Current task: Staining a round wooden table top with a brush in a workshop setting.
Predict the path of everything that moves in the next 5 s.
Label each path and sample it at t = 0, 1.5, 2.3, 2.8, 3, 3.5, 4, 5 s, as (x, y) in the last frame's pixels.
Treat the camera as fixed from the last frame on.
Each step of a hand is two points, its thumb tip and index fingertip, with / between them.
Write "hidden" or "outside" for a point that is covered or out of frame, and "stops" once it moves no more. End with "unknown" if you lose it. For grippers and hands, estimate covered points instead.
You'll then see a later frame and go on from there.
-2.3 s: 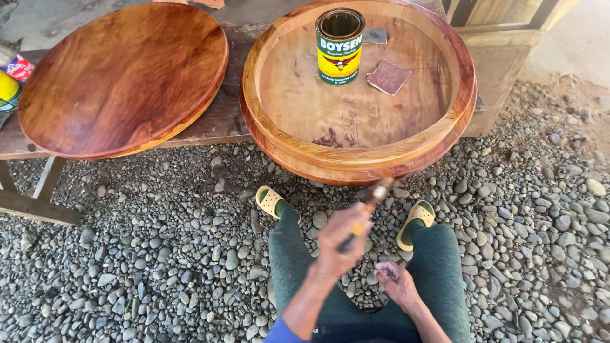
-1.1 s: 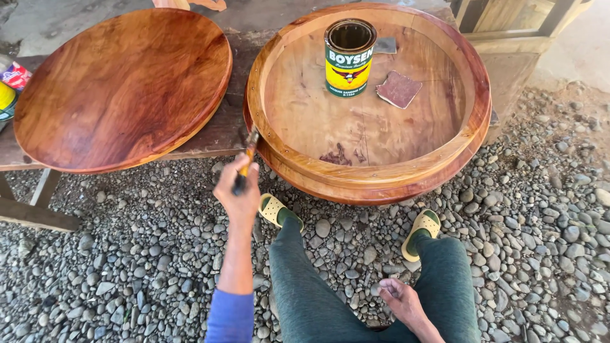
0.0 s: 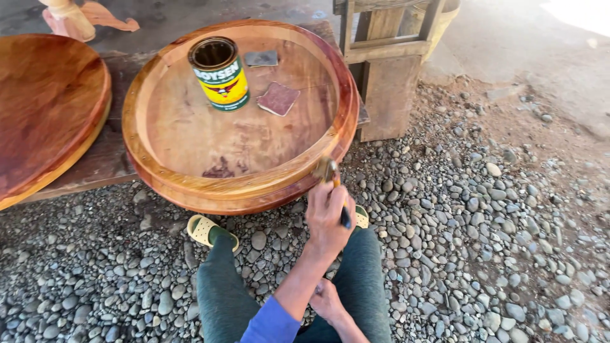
paintbrush with orange and black handle: (336, 188) (376, 94) (199, 213) (303, 181) (203, 209) (249, 231) (258, 216) (221, 253)
left hand: (348, 195)/(343, 195) (383, 95)/(379, 96) (213, 216)/(205, 214) (316, 180)/(313, 180) (210, 204)/(205, 203) (263, 253)/(259, 237) (270, 225)/(271, 212) (234, 263)/(222, 246)
right hand: (300, 292)/(299, 285) (300, 283)/(298, 284) (294, 290)/(292, 291) (295, 289)/(294, 287) (294, 287)/(293, 286) (290, 292)/(289, 290) (295, 293)/(294, 290) (313, 278)/(308, 277)

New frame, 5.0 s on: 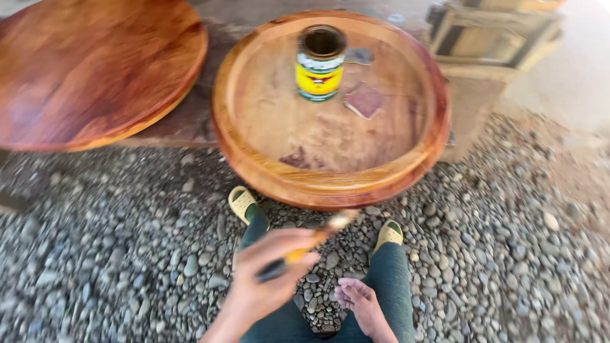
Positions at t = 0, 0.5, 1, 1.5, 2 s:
paintbrush with orange and black handle: (305, 245) (363, 224) (464, 180) (470, 177) (473, 212)
left hand: (314, 258)/(309, 239) (367, 229)/(370, 213) (467, 199)/(481, 193) (478, 191)/(488, 177) (497, 244)/(494, 225)
right hand: (347, 284)/(340, 282) (385, 280)/(375, 277) (387, 278)/(389, 269) (411, 270)/(413, 262) (473, 223)/(475, 208)

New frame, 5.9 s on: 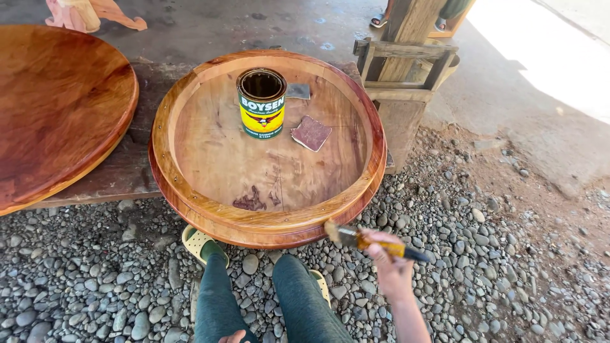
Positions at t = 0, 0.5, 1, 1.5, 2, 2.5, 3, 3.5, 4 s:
paintbrush with orange and black handle: (377, 245) (424, 172) (388, 241) (306, 267) (218, 329) (212, 315) (157, 275) (187, 104) (247, 77)
right hand: (374, 244)/(375, 234) (415, 174)/(417, 167) (379, 239)/(383, 230) (293, 266)/(295, 255) (217, 337)/(214, 324) (239, 321)/(227, 288) (294, 158)/(297, 141) (255, 115)/(285, 75) (252, 126)/(275, 73)

